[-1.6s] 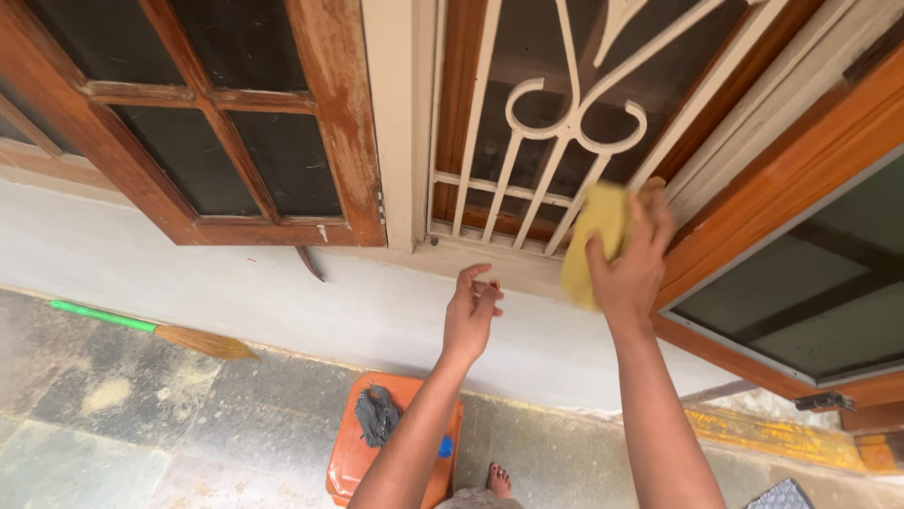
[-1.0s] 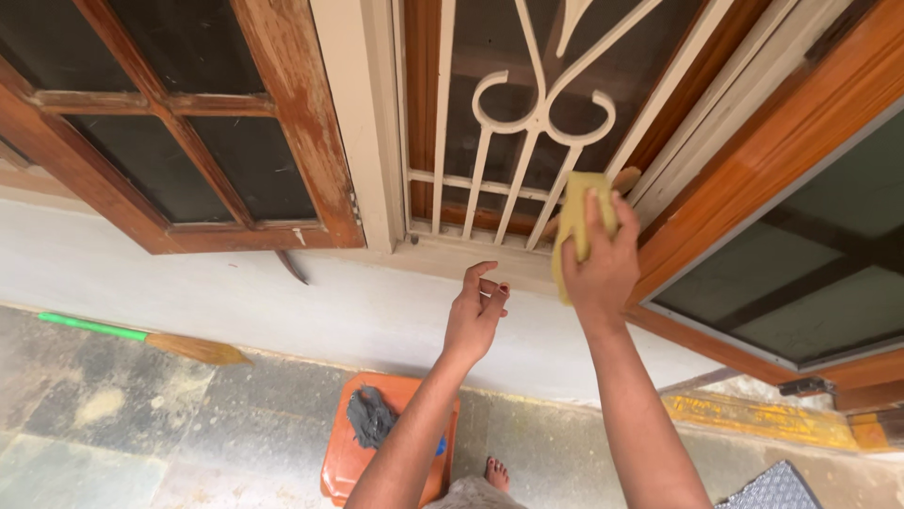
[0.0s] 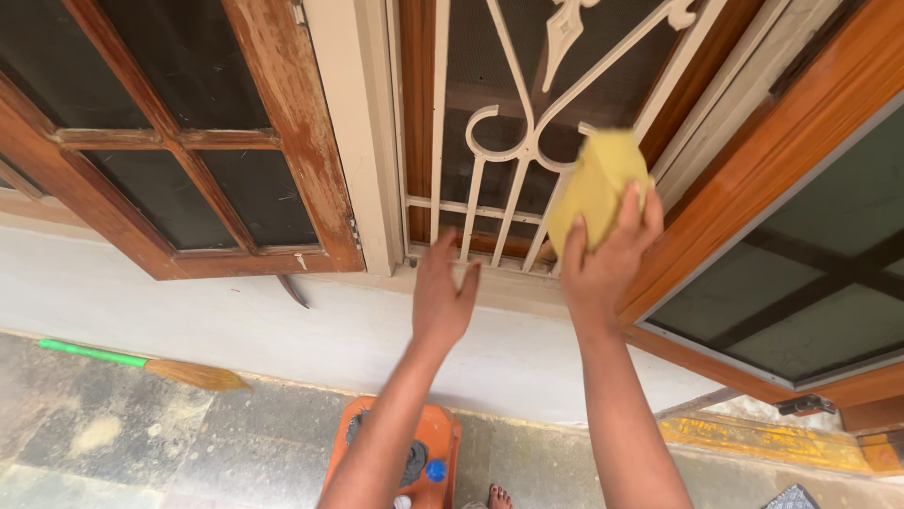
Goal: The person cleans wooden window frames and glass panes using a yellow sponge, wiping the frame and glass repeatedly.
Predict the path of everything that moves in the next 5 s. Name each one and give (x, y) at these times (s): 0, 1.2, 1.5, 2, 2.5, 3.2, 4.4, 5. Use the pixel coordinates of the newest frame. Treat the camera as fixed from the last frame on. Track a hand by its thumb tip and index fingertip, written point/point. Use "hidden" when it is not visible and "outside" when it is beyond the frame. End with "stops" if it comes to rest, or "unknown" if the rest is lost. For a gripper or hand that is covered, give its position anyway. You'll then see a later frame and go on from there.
yellow sponge: (599, 194) (549, 216) (508, 250) (503, 259) (440, 220) (468, 202) (419, 209) (402, 174)
left hand: (476, 266)/(449, 233) (510, 178)/(496, 126) (491, 174)/(488, 147) (462, 183)/(484, 133) (447, 229)/(400, 190) (475, 233)/(462, 200) (428, 236)/(418, 191) (404, 208)/(394, 153)
right hand: (583, 218)/(634, 176) (538, 249)/(552, 210) (507, 270)/(494, 227) (501, 282)/(490, 242) (531, 261)/(520, 230) (494, 284)/(490, 264) (493, 284)/(487, 264) (475, 263)/(478, 244)

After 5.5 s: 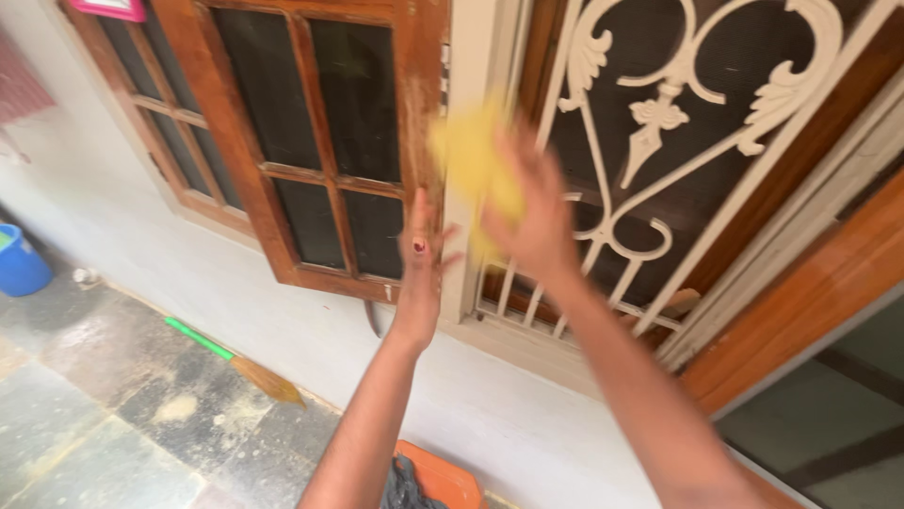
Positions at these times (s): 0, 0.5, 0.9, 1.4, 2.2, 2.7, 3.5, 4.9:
yellow sponge: (479, 173) (473, 229) (505, 143) (485, 298) (568, 168) (550, 261) (527, 341) (613, 330)
left hand: (416, 244)/(428, 203) (389, 251)/(399, 223) (432, 178)/(420, 145) (503, 158)/(485, 92) (487, 165)/(485, 131) (489, 166)/(491, 133) (489, 196)/(484, 168) (482, 228)/(472, 202)
right hand: (491, 207)/(501, 132) (459, 257)/(492, 209) (489, 177)/(534, 99) (489, 312)/(488, 265) (581, 201)/(532, 180) (569, 283)/(528, 263) (549, 365)/(516, 326) (600, 364)/(618, 316)

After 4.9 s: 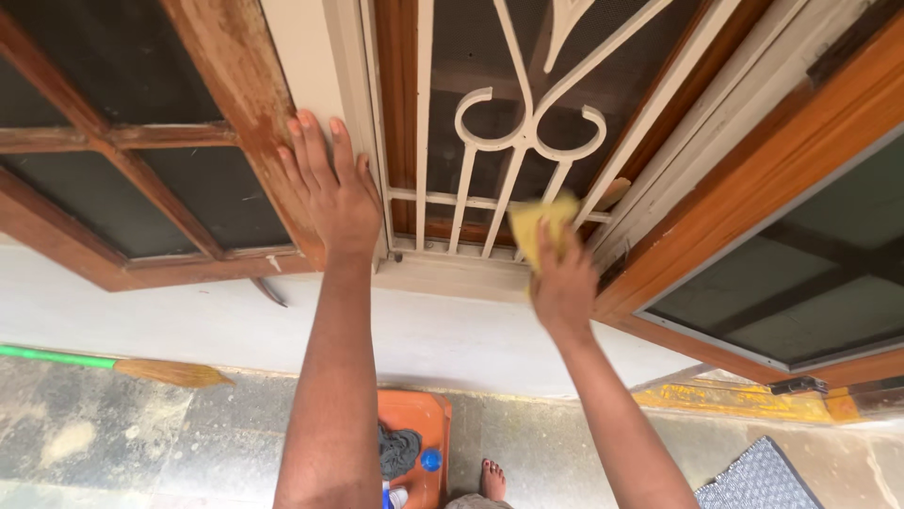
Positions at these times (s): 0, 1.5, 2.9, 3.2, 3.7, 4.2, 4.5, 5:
yellow sponge: (542, 235) (707, 272) (707, 278) outside (719, 278) outside outside outside
left hand: (361, 157)/(334, 125) (565, 374)/(567, 356) (708, 196)/(722, 116) (725, 179)/(678, 89) (756, 209)/(656, 82) outside outside outside
right hand: (536, 273)/(545, 218) (710, 314)/(685, 269) (708, 305)/(658, 269) outside (764, 302)/(695, 279) outside outside outside

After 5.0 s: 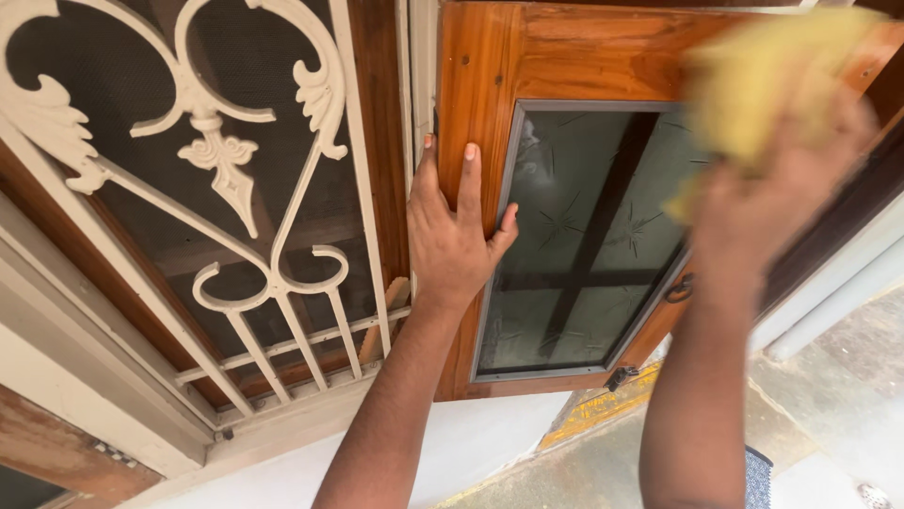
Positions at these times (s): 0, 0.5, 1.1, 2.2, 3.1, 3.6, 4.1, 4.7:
yellow sponge: (763, 96) (617, 188) (534, 247) (601, 398) (620, 429) (527, 483) outside outside
left hand: (516, 204)/(470, 150) (518, 203)/(473, 151) (489, 229)/(472, 168) (514, 272)/(490, 237) (518, 276)/(494, 239) (518, 285)/(491, 244) outside outside
right hand: (745, 160)/(793, 71) (587, 256)/(610, 183) (520, 295)/(532, 242) (595, 427)/(602, 377) (614, 448)/(642, 415) (547, 489)/(511, 455) outside outside

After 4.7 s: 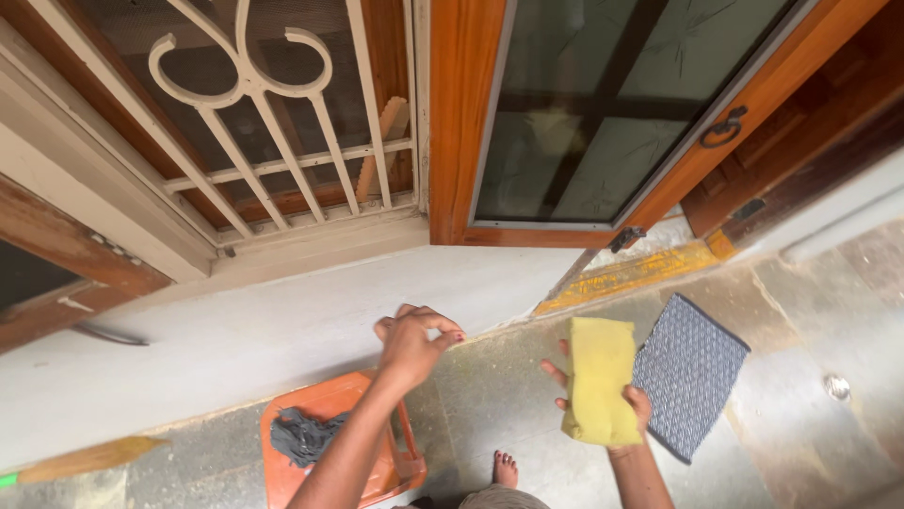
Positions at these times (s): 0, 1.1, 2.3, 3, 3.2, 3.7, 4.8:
yellow sponge: (602, 380) (686, 3) (545, 208) outside outside (497, 238) (551, 272)
left hand: (461, 336)/(459, 339) (504, 166)/(503, 73) (499, 40)/outside (455, 126)/(388, 53) (451, 133)/(383, 76) (463, 176)/(401, 138) (435, 263)/(438, 258)
right hand: (633, 392)/(586, 337) (661, 80)/(686, 5) (533, 238)/(505, 218) outside (566, 35)/outside (509, 252)/(483, 232) (553, 303)/(547, 259)

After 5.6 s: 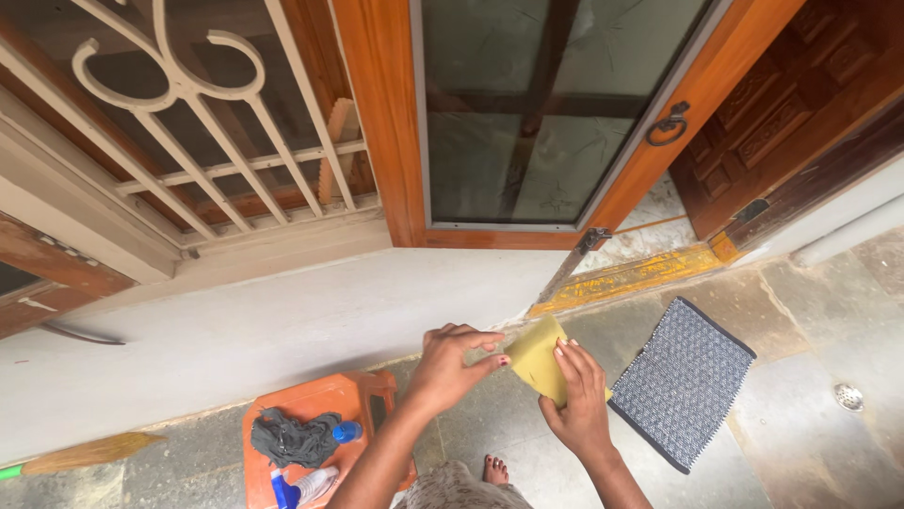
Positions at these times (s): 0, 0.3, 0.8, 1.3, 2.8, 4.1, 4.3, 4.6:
yellow sponge: (547, 362) (554, 367) (660, 359) (631, 379) (556, 291) (544, 289) (492, 279) (440, 313)
left hand: (504, 365)/(500, 343) (522, 367)/(522, 358) (459, 332)/(461, 330) (435, 311)/(433, 308) (525, 277)/(522, 264) (590, 320)/(507, 224) (525, 289)/(454, 227) (465, 319)/(413, 259)
right hand: (547, 394)/(558, 351) (549, 392)/(560, 364) (645, 376)/(692, 342) (647, 381)/(643, 347) (584, 288)/(570, 242) (575, 304)/(562, 258) (725, 146)/(797, 105) (677, 159)/(728, 128)

